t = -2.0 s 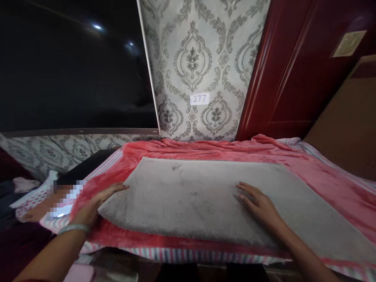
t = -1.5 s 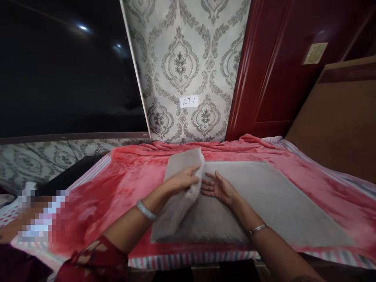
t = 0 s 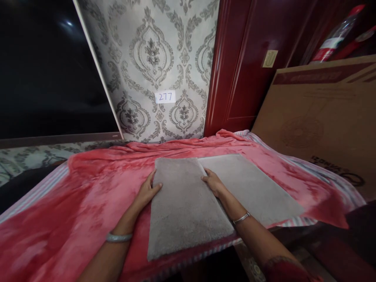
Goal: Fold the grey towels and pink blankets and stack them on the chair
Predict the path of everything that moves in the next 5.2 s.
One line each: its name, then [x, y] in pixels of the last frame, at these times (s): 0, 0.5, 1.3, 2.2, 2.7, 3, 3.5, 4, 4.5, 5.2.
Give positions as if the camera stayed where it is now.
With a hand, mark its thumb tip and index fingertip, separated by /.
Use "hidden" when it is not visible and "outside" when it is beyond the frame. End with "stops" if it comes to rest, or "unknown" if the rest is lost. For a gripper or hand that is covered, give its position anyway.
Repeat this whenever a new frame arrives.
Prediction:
grey towel: [209, 201] [209, 200] [205, 200] [204, 198] [202, 200] [187, 201] [184, 204] [188, 202] [191, 201] [192, 200]
left hand: [164, 183]/[156, 170] [163, 181]/[151, 169] [164, 182]/[153, 169] [165, 180]/[153, 168] [164, 181]/[153, 170] [163, 182]/[152, 170] [163, 183]/[155, 170] [163, 184]/[158, 170] [160, 183]/[154, 171] [169, 169]/[166, 168]
right hand: [200, 178]/[197, 169] [199, 168]/[198, 165] [193, 199]/[192, 182] [271, 182]/[269, 179] [241, 162]/[234, 159] [184, 200]/[175, 190] [174, 196]/[166, 186] [177, 236]/[173, 207] [180, 237]/[163, 221] [180, 235]/[168, 220]

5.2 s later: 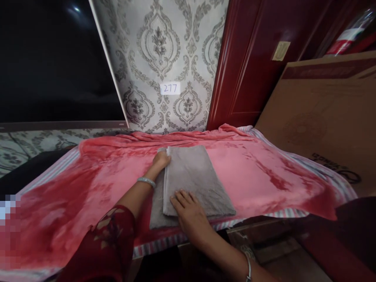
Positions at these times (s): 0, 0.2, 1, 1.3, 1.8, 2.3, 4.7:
grey towel: [189, 185] [188, 185] [187, 184] [187, 184] [188, 183] [187, 182] [178, 183]
left hand: [170, 157]/[168, 157] [167, 157]/[167, 159] [185, 177]/[186, 164] [185, 180]/[186, 166] [159, 233]/[168, 201] [160, 205]/[171, 201] [147, 160]/[142, 157]
right hand: [177, 213]/[167, 200] [169, 218]/[161, 206] [188, 197]/[186, 178] [190, 204]/[187, 186] [197, 226]/[183, 201] [185, 221]/[176, 195] [206, 161]/[207, 153]

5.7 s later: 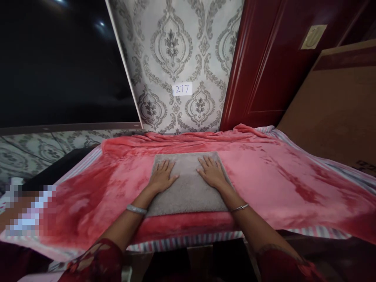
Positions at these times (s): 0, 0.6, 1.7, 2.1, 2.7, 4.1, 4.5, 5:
left hand: [177, 175]/[173, 163] [172, 184]/[170, 171] [175, 165]/[174, 158] [176, 164]/[175, 157] [173, 189]/[175, 177] [174, 189]/[176, 177] [168, 186]/[166, 175] [156, 185]/[157, 182]
right hand: [198, 169]/[200, 159] [178, 183]/[180, 170] [193, 160]/[196, 154] [216, 161]/[218, 154] [184, 197]/[186, 180] [223, 173]/[221, 166] [227, 175]/[226, 171] [222, 173]/[218, 170]

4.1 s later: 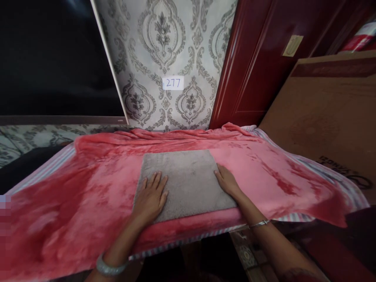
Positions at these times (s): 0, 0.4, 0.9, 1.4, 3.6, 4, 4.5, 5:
grey towel: [183, 183] [183, 183] [183, 184] [183, 183] [175, 191] [178, 197] [173, 191] [162, 198]
left hand: [165, 191]/[167, 178] [159, 189]/[156, 176] [146, 188]/[146, 185] [159, 214]/[161, 199] [150, 144]/[152, 148] [133, 177]/[132, 172] [151, 196]/[146, 188] [125, 199]/[113, 189]
right hand: [215, 172]/[212, 165] [219, 173]/[217, 169] [214, 172]/[210, 169] [216, 178]/[211, 169] [205, 182]/[202, 178] [202, 189]/[198, 185] [196, 188]/[196, 183] [217, 184]/[218, 178]

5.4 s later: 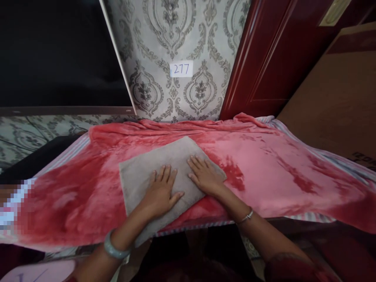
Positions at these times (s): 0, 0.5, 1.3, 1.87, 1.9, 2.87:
left hand: [180, 191]/[176, 169] [174, 185]/[174, 168] [169, 199]/[166, 179] [140, 198]/[132, 182] [140, 195]/[133, 178] unknown
right hand: [190, 172]/[188, 159] [181, 186]/[178, 170] [173, 178]/[167, 165] [173, 178]/[169, 165] [174, 176]/[169, 163] [175, 160]/[173, 150]

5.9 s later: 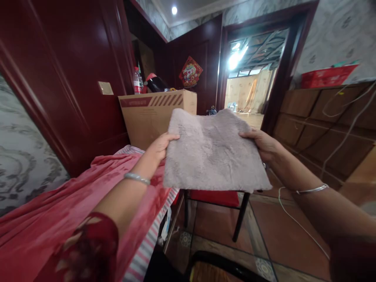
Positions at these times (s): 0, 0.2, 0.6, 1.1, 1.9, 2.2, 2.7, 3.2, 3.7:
grey towel: [213, 152] [217, 156] [227, 163] [227, 163] [226, 167] [226, 167] [226, 167] [226, 167] hidden

